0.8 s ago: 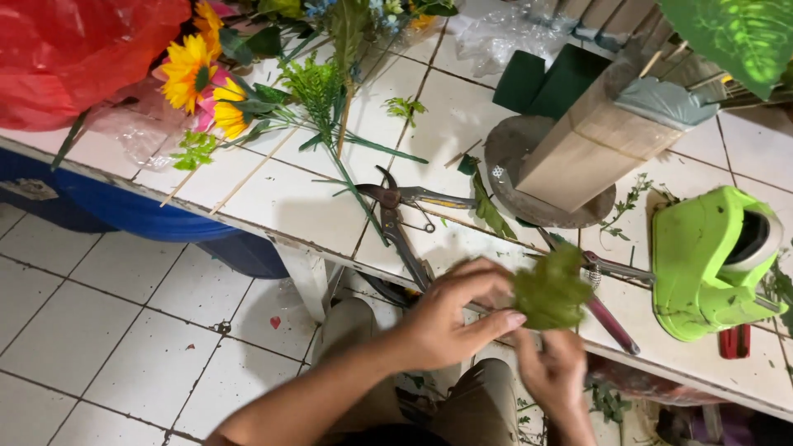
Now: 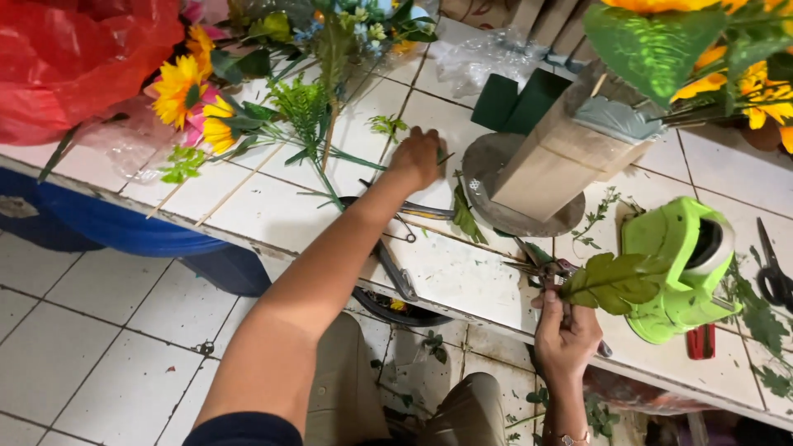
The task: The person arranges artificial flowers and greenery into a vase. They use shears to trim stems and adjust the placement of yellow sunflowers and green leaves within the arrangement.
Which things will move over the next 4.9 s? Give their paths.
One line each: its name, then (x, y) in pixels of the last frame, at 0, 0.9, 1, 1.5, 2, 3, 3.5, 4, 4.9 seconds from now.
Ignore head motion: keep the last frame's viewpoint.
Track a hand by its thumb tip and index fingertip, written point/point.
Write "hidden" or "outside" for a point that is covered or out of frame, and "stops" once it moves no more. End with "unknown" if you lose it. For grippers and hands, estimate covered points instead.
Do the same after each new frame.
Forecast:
large green lobed leaf: (613, 282) (584, 285) (588, 282) (599, 286) (614, 281) (609, 285) (608, 285) (628, 313) (647, 346)
long wooden skewer: (176, 188) (176, 188) (176, 188) (176, 188) (176, 188) (191, 197) (128, 246) (466, 358) (483, 350)
left hand: (439, 170)/(438, 147) (422, 156)/(419, 148) (420, 150)/(419, 140) (280, 212)/(283, 205) (226, 207)/(234, 205) (153, 241)/(165, 242) (57, 312)/(76, 298) (322, 426)/(343, 403) unknown
right hand: (552, 295)/(548, 305) (540, 300)/(534, 305) (546, 300)/(540, 315) (546, 302)/(535, 308) (553, 295)/(557, 317) (548, 296)/(548, 310) (551, 301)/(548, 299) (565, 353)/(547, 324) (623, 392)/(599, 382)

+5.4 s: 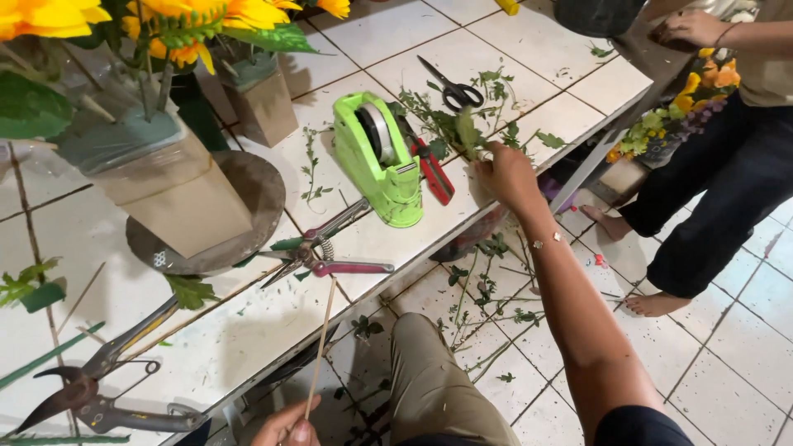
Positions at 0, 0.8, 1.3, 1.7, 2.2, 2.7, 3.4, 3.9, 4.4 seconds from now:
large green lobed leaf: (467, 130) (454, 139) stops
long wooden skewer: (321, 351) (314, 337) (343, 323) (378, 305) (407, 320) (449, 303) (442, 303) (433, 324) (427, 307)
red utility knife: (430, 167) (418, 150) (494, 173) (479, 180) (445, 286) (499, 284) (494, 276) (464, 301) (434, 327)
left hand: (303, 417)/(315, 397) (300, 413)/(305, 387) (320, 398)/(329, 376) (345, 382)/(355, 357) (382, 369)/(389, 351) (384, 367)/(398, 349) (388, 365)/(397, 342) unknown
right hand: (483, 162)/(484, 153) (440, 175)/(417, 151) (482, 172)/(479, 161) (466, 183)/(468, 172) (412, 313)/(398, 294) (455, 288)/(443, 281) (457, 282)/(444, 279) (434, 312)/(421, 304) (400, 334)/(396, 326)

